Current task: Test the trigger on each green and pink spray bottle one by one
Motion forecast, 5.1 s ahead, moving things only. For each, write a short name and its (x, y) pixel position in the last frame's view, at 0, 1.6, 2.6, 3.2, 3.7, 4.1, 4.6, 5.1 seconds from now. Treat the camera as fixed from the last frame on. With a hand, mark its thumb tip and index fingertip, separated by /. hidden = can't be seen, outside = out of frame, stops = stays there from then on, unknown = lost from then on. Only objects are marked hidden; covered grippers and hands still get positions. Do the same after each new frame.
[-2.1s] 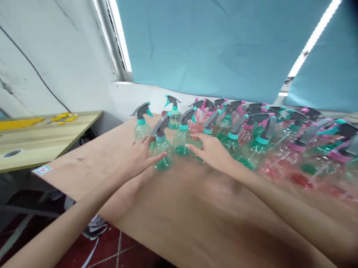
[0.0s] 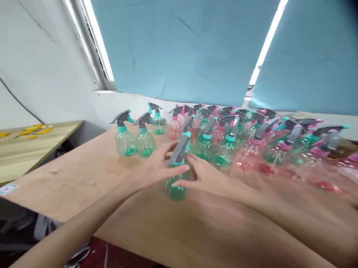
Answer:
green spray bottle with grey trigger head: (177, 177) hidden (238, 172) stops
right hand: (174, 186)/(176, 166) (242, 187)/(233, 175) stops

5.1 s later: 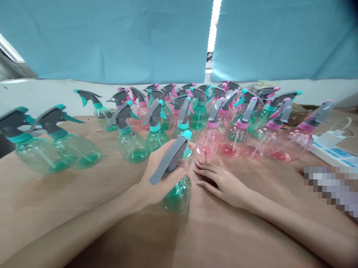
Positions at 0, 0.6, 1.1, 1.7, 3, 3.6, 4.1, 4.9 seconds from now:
left hand: (186, 165)/(193, 150) (185, 163)/(193, 150) (186, 164)/(193, 150) (183, 166)/(193, 153) (183, 173)/(200, 147) (183, 168)/(196, 150) (185, 169)/(197, 151) (184, 171)/(195, 152)

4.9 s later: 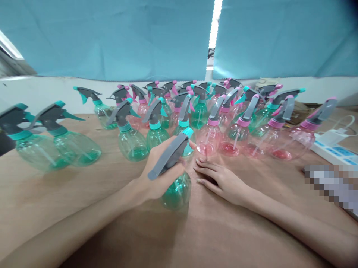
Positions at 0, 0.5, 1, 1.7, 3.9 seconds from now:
left hand: (185, 169)/(196, 150) (182, 168)/(190, 157) (185, 166)/(196, 150) (185, 162)/(194, 146) (183, 164)/(191, 154)

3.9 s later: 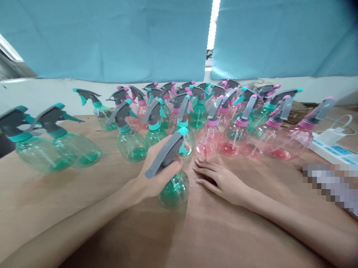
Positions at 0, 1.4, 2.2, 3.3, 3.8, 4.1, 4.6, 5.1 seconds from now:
green spray bottle with grey trigger head: (172, 177) hidden (164, 183) (100, 156) (104, 149) (103, 148) (103, 144) (103, 144)
green spray bottle with grey trigger head: (131, 139) (131, 139) (131, 139) (132, 145) (133, 144) (134, 145) (132, 155) (148, 171)
right hand: (200, 182)/(192, 170) (199, 182)/(193, 170) (199, 180)/(195, 179) (122, 145)/(137, 133) (117, 147)/(138, 126) (118, 148)/(140, 128) (116, 160)/(139, 146) (134, 179)/(156, 166)

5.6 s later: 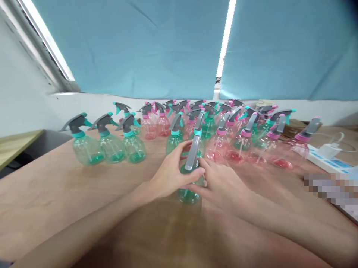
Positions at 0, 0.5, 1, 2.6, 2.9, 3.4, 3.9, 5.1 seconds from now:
green spray bottle with grey trigger head: (191, 177) (205, 174) (211, 162) (208, 157) (208, 160) (208, 160) (209, 160) (211, 156)
left hand: (203, 169)/(196, 144) (211, 165)/(212, 154) (210, 163)/(215, 153) (208, 164)/(216, 151) (206, 164)/(212, 155) (207, 164)/(213, 154) (207, 163)/(211, 156) (203, 164)/(212, 157)
right hand: (187, 183)/(196, 174) (202, 206)/(200, 176) (212, 188)/(206, 172) stops

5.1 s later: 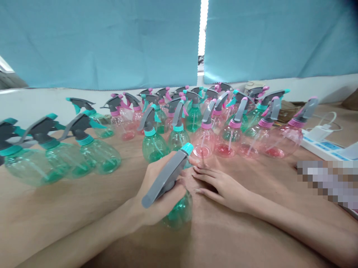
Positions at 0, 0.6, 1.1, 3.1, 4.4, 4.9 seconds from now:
left hand: (180, 181)/(193, 168) (179, 183)/(189, 177) unknown

